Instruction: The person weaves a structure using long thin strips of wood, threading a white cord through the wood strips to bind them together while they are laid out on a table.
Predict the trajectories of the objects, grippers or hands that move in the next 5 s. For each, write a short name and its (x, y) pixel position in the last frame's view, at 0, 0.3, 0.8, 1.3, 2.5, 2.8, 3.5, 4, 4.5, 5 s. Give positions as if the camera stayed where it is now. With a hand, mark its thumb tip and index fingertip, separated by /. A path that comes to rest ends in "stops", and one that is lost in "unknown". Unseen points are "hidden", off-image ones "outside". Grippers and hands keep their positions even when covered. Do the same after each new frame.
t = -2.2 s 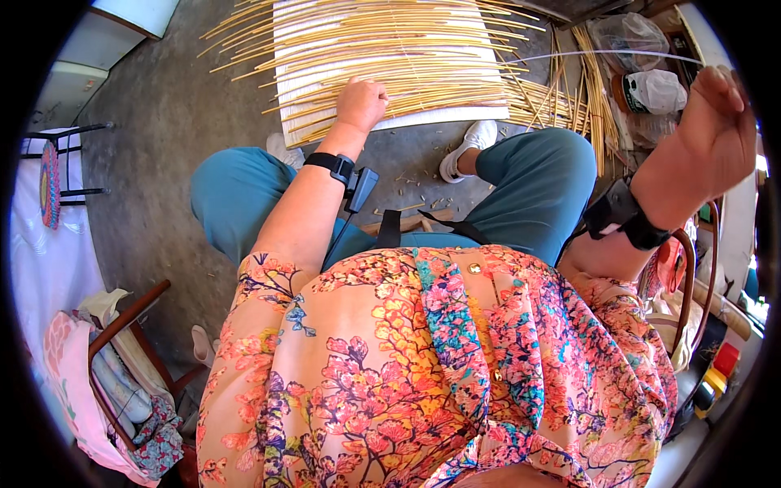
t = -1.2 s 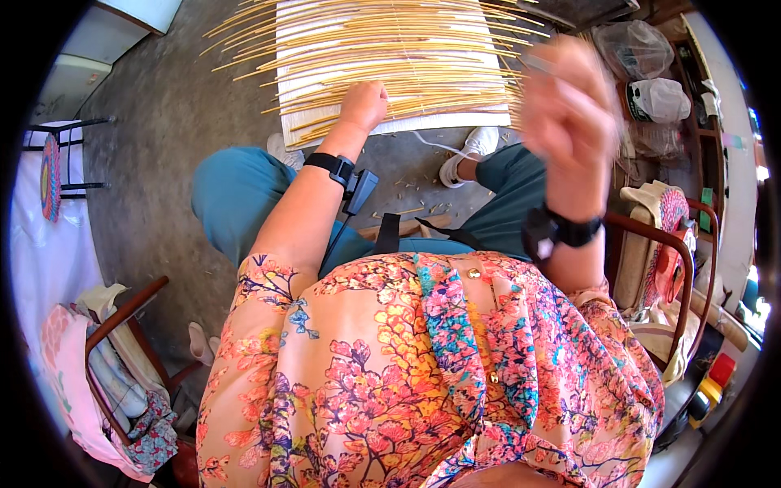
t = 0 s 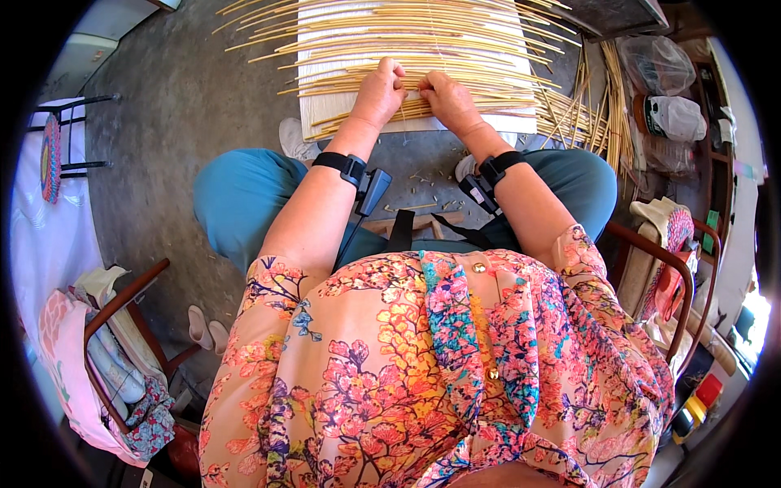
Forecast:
white cord: (412, 88) (410, 87) (409, 90) (409, 89) (457, 98) (513, 100) (566, 104) (604, 104) (589, 104) (455, 107)
left hand: (405, 88)/(399, 73) (403, 88)/(400, 72) (402, 86)/(396, 71) (402, 86)/(398, 72) (415, 93)/(410, 95) (409, 92)/(405, 95) (405, 91)/(402, 94) (405, 91)/(403, 95) (404, 86)/(404, 86) (407, 93)/(402, 88)
right hand: (423, 90)/(422, 87) (419, 85)/(417, 84) (419, 93)/(416, 87) (415, 88)/(418, 86) (518, 79)/(511, 79) (608, 114)/(602, 110) (676, 153)/(669, 150) (742, 185)/(735, 184) (716, 139)/(711, 128) (565, 61)/(554, 57)

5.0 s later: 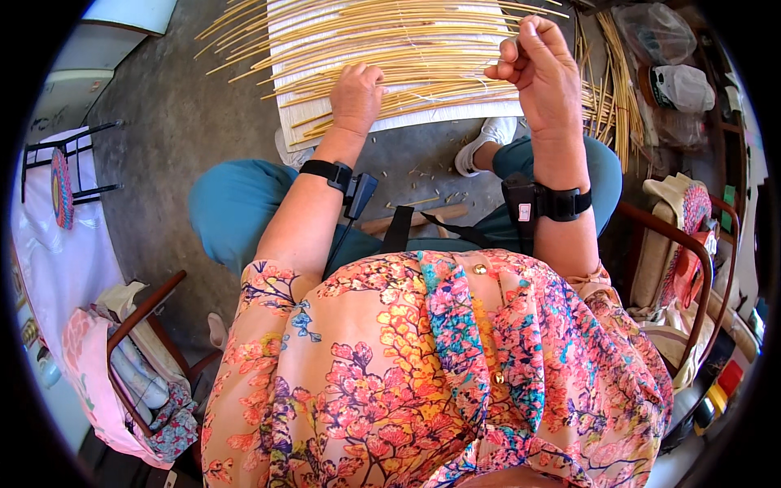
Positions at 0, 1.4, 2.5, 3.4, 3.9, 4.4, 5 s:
white cord: (430, 95) (453, 74) stops
right hand: (532, 27)/(520, 25) (404, 110)/(405, 112) (402, 112)/(402, 112) (403, 110)/(403, 111) (402, 110)/(403, 111) (401, 110)/(402, 111) (403, 103)/(402, 109)

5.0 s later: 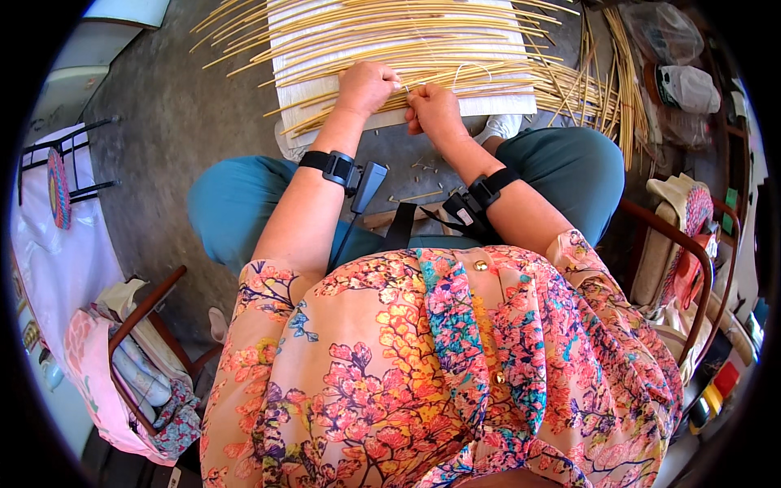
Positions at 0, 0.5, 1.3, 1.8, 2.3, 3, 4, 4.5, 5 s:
white cord: (466, 65) (424, 99) (452, 87) outside (625, 39) (538, 145) (394, 71) stops
mat of thin wood strips: (398, 52) (400, 48) (418, 49) (404, 47) (402, 41) (383, 37) (391, 49) stops
left hand: (397, 85)/(394, 80) (410, 82)/(405, 78) (426, 84)/(422, 79) (407, 81)/(408, 80) (397, 74)/(400, 73) (384, 78)/(378, 86) (386, 72)/(386, 80) (387, 78)/(379, 71) (389, 83)/(387, 78)
right hand: (410, 96)/(409, 101) (436, 58)/(440, 61) (450, 1)/(451, 6) unknown

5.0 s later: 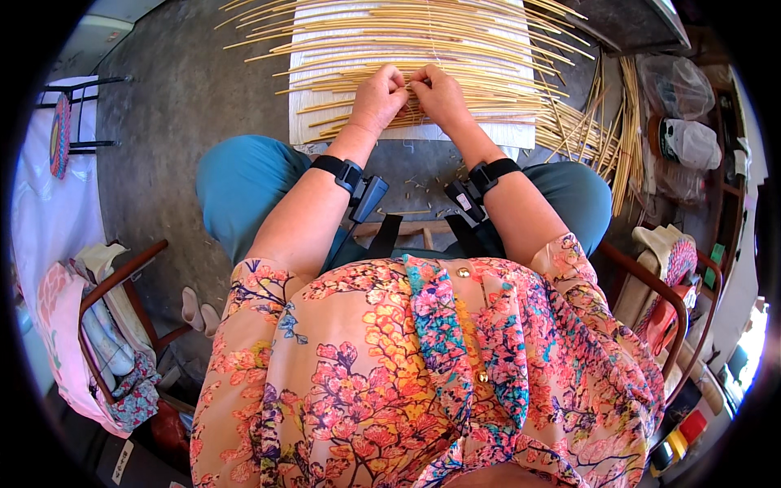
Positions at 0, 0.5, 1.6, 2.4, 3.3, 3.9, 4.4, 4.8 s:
white cord: (409, 85) (429, 84) (411, 124) (520, 113) (567, 137) (592, 140) (604, 150) (575, 100)
right hand: (412, 82)/(413, 79) (458, 62)/(453, 63) (511, 72)/(501, 72) (640, 142)/(633, 134) (675, 172)/(669, 164) (692, 195)/(688, 182) (713, 219)/(712, 205) (694, 135)/(687, 132)

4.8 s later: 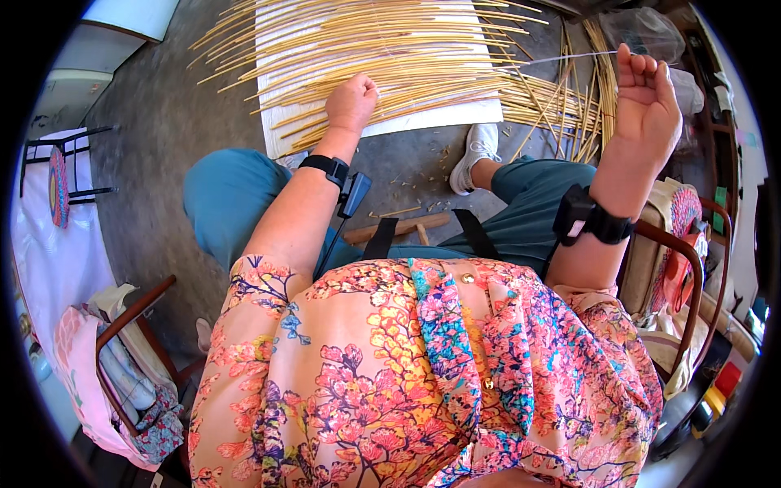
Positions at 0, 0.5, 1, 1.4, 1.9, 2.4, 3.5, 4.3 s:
white cord: (537, 62) (517, 36) (501, 19) (498, 26) (504, 29) (521, 17) (488, 78) (391, 106)
mat of thin wood strips: (375, 63) (373, 64) (365, 73) (368, 74) (372, 74) (370, 73) (376, 68) (357, 69)
left hand: (376, 88)/(371, 90) (374, 91)/(371, 92) (365, 97)/(366, 95) (366, 96)/(369, 94) (372, 95)/(372, 92) (373, 95)/(373, 94) (363, 87)/(362, 85) (342, 102)/(344, 96)
right hand: (663, 68)/(655, 67) (623, 33)/(617, 29) (634, 11)/(633, 13) (620, 1)/(616, 1) (625, 21)/(626, 22) (652, 17)/(644, 14) (598, 40)/(591, 16) (413, 48)/(409, 54)

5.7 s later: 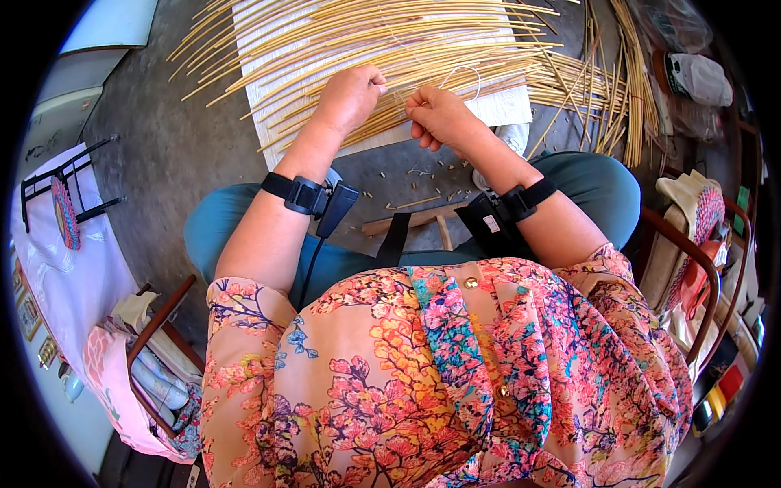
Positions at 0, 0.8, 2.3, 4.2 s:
white cord: (458, 70) (458, 66) (418, 97) (598, 89)
left hand: (383, 87)/(378, 85) (384, 89)/(385, 86) (406, 94)/(402, 91) (399, 85)/(393, 86)
right hand: (408, 108)/(409, 114) (406, 110)/(407, 115) (423, 67)/(427, 65) unknown

